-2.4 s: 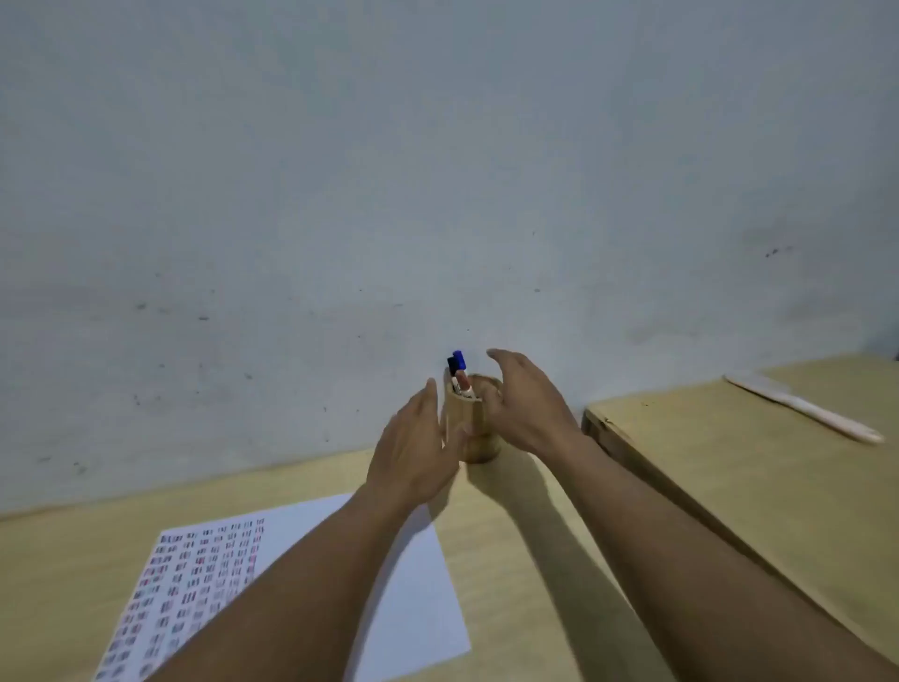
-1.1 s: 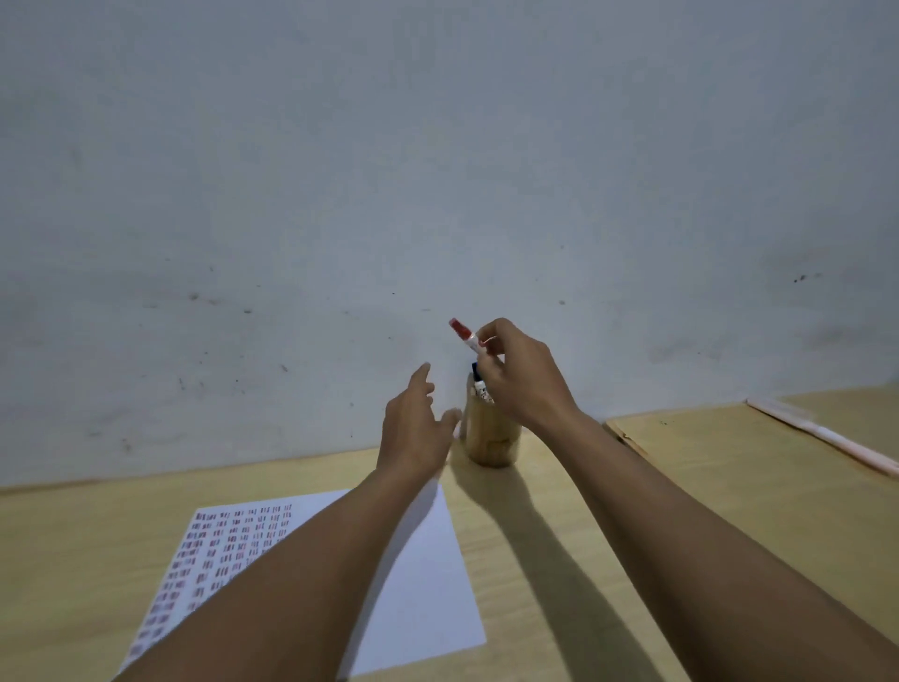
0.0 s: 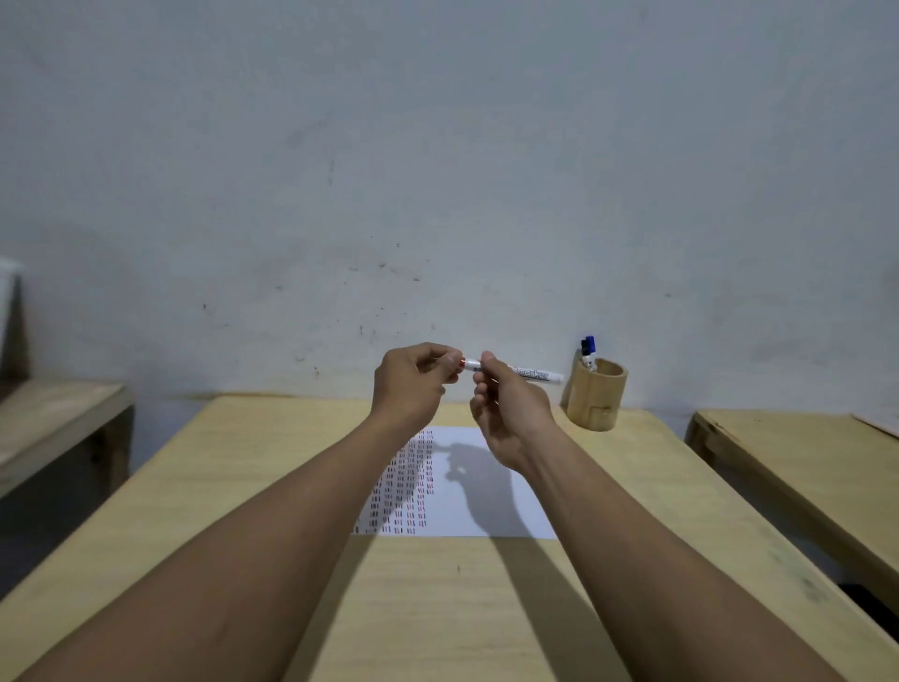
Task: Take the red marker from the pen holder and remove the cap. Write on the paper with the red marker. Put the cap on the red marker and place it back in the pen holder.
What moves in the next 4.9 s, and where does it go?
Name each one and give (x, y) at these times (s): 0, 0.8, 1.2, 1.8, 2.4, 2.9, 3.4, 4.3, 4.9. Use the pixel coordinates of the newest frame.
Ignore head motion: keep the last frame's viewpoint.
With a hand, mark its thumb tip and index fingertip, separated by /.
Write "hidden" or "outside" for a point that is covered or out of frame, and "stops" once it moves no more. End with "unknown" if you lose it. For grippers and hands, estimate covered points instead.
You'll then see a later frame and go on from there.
red marker: (508, 371) (458, 393) (458, 402) (465, 452) (462, 454) (475, 436) (472, 430) (511, 397) (509, 384)
red marker cap: (459, 363) hidden hidden (339, 443) (339, 443) (339, 443) (375, 427) (455, 392) (486, 370)
left hand: (454, 356)/(462, 360) (336, 436)/(345, 431) (336, 433)/(327, 414) (329, 471)/(328, 446) (331, 472)/(328, 446) (324, 439)/(317, 425) (337, 431)/(343, 428) (449, 394)/(456, 390) (484, 362)/(488, 360)
right hand: (480, 356)/(475, 369) (430, 393)/(424, 402) (433, 408)/(425, 417) (441, 467)/(451, 482) (440, 472)/(454, 486) (444, 445)/(448, 455) (449, 431)/(440, 444) (490, 382)/(485, 395) (517, 380)/(521, 373)

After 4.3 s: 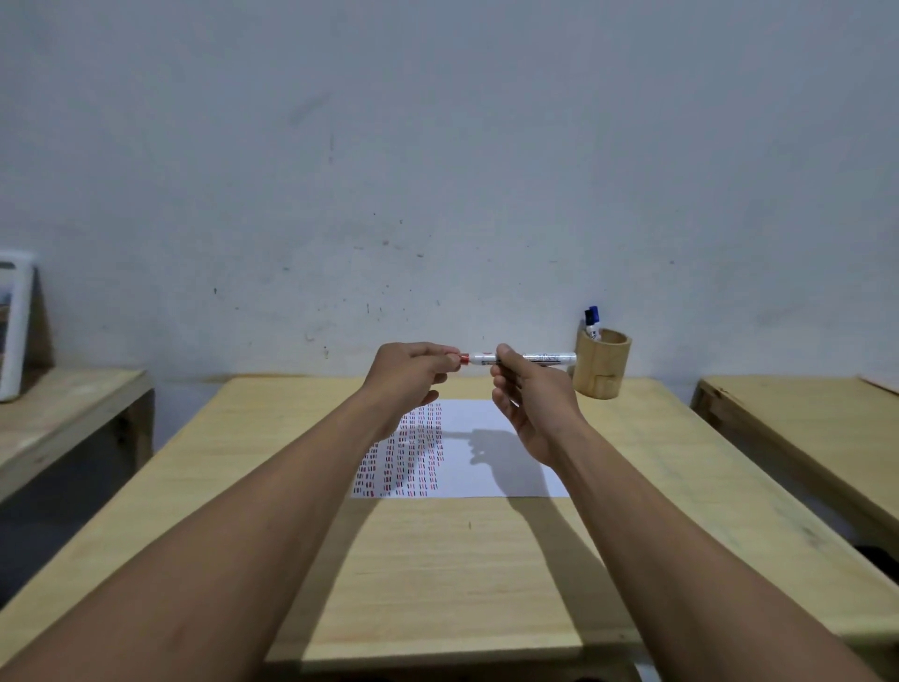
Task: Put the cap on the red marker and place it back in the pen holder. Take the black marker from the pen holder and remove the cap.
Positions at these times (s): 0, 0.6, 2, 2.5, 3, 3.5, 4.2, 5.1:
red marker: (517, 360) (513, 349) (612, 330) hidden hidden hidden (604, 331) (604, 331)
red marker cap: (462, 359) (492, 337) (613, 313) (605, 313) stops
black marker: (591, 332) (591, 332) (591, 332) (591, 332) (600, 314) (575, 290) (538, 309) (487, 353)
black marker cap: (589, 316) (589, 316) (589, 316) (589, 316) (599, 296) (561, 273) (492, 302) hidden
left hand: (456, 361)/(463, 357) (489, 328)/(494, 326) (608, 374)/(590, 353) (585, 383)/(587, 354) (590, 377)/(585, 353) (539, 313)/(538, 292) (488, 298)/(495, 294) (385, 386)/(379, 385)
right hand: (496, 348)/(491, 361) (522, 345)/(526, 339) (607, 322)/(615, 336) (599, 329)/(605, 330) (600, 309)/(608, 316) (575, 292)/(578, 285) (508, 303)/(498, 330) (455, 359)/(451, 363)

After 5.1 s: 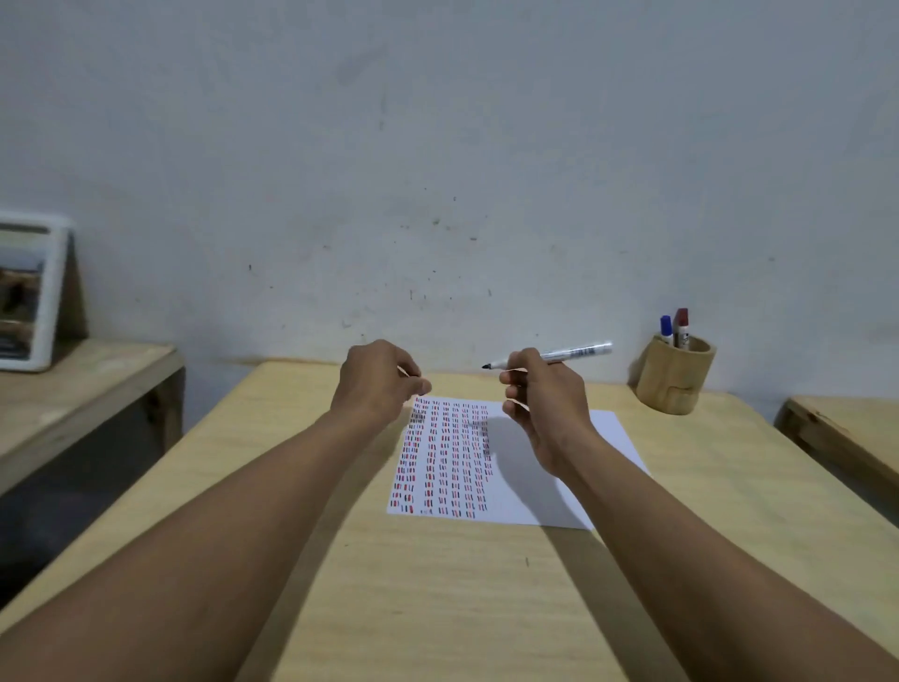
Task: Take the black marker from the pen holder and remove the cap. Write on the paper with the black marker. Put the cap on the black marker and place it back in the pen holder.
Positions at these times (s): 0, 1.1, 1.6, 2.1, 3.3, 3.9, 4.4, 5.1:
black marker: (549, 356) (532, 429) (528, 429) (538, 420) (574, 360) (592, 354) (574, 348) (718, 304)
black marker cap: hidden (391, 411) (391, 411) (391, 411) (491, 360) (524, 352) (556, 342) (708, 261)
left hand: (427, 385)/(420, 383) (380, 443)/(379, 415) (381, 446)/(379, 416) (378, 438)/(372, 416) (481, 359)/(483, 358) (518, 348)/(520, 352) (555, 333)/(562, 337) (662, 334)/(643, 324)
right hand: (512, 361)/(506, 365) (501, 445)/(511, 464) (499, 449)/(513, 468) (504, 435)/(514, 452) (548, 354)/(538, 362) (563, 342)/(557, 356) (589, 341)/(600, 333) (719, 293)/(706, 303)

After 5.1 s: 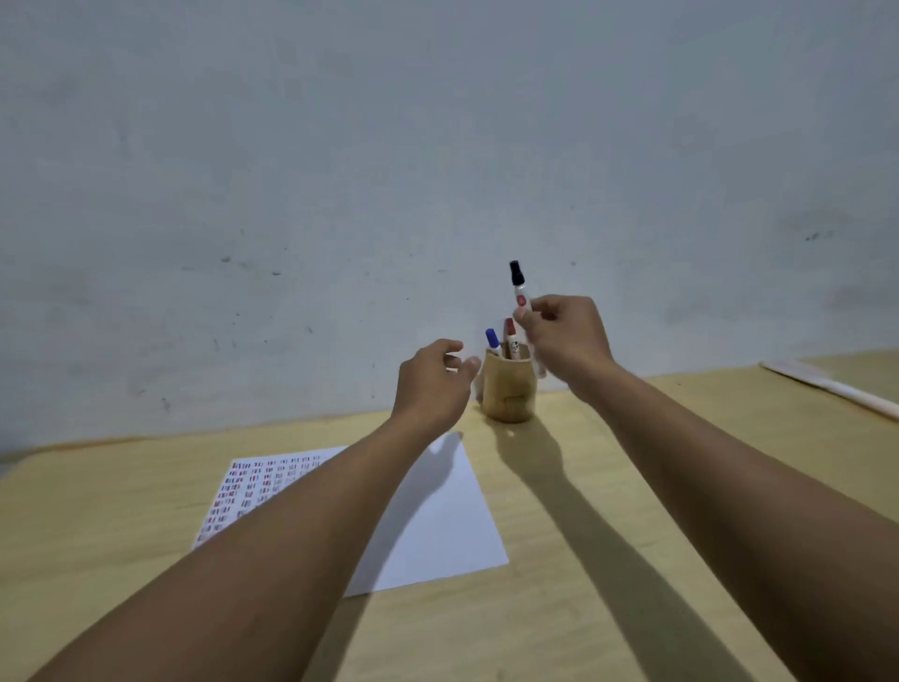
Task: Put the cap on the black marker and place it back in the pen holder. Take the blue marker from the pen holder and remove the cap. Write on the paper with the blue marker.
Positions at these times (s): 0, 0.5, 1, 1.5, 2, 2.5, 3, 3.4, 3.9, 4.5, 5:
black marker: (525, 312) (524, 325) hidden hidden hidden hidden (494, 348) stops
black marker cap: (515, 271) (526, 300) (502, 325) stops
blue marker: (497, 352) (497, 352) (497, 352) (506, 338) (487, 314) (381, 357) (365, 387) (341, 408) (337, 432) (344, 485) (343, 487)
blue marker cap: (492, 337) (492, 337) (492, 337) (505, 313) (467, 275) (357, 352) (302, 381) (217, 435) (194, 479) (186, 491) (186, 491)
left hand: (474, 351)/(462, 342) (524, 399)/(480, 366) (497, 404)/(494, 377) (499, 401)/(494, 378) (446, 349)/(430, 330) (335, 350)/(348, 344) (284, 377)/(296, 381) (205, 424)/(216, 430) (189, 481)/(190, 448) (167, 540)/(181, 501) (167, 542)/(181, 503)
right hand: (518, 304)/(511, 314) (524, 319)/(525, 327) (513, 342)/(509, 341) (506, 326)/(509, 338) (477, 297)/(480, 293) (384, 351)/(382, 337) (322, 366)/(316, 389) (299, 401)/(292, 419) (298, 446)/(298, 468) (316, 508)/(331, 528) (317, 510)/(333, 529)

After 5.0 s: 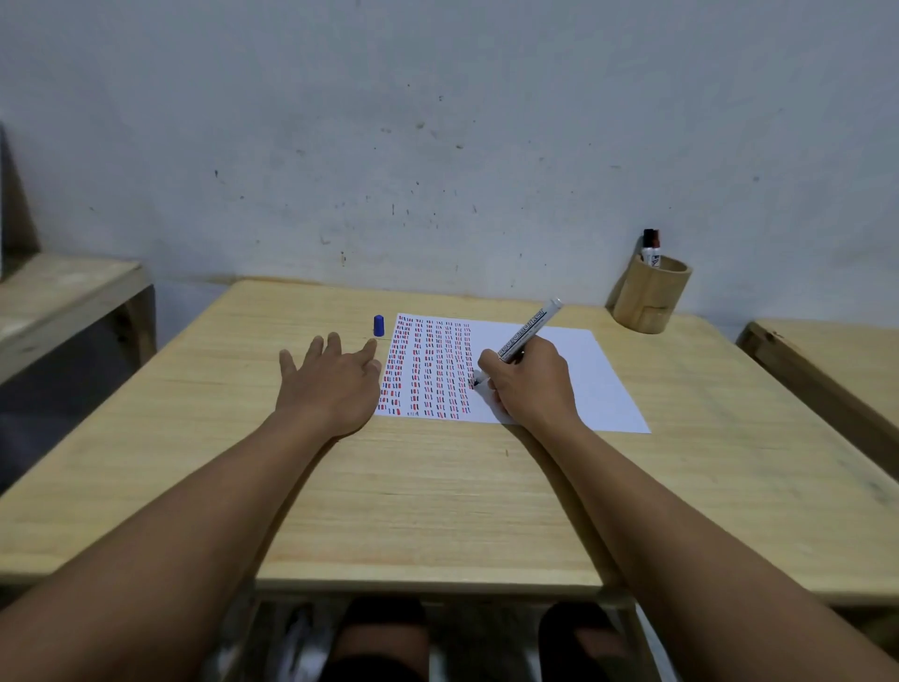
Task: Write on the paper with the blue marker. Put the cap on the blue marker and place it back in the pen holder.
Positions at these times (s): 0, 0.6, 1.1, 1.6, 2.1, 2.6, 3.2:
blue marker: (517, 343) (535, 329) (534, 311) (540, 282) (582, 256) (564, 258) (677, 234)
blue marker cap: (378, 325) (378, 325) (378, 333) (449, 278) (517, 254) (546, 250) (669, 193)
left hand: (368, 358)/(368, 335) (354, 345)/(359, 338) (374, 318)/(379, 314) (439, 272)/(445, 270) (507, 252)/(512, 253) (541, 240)/(544, 240) (615, 205)/(623, 225)
right hand: (490, 357)/(501, 375) (502, 337)/(502, 359) (505, 316)/(497, 323) (514, 277)/(503, 284) (550, 244)/(541, 257) (573, 252)/(589, 251) (672, 236)/(662, 242)

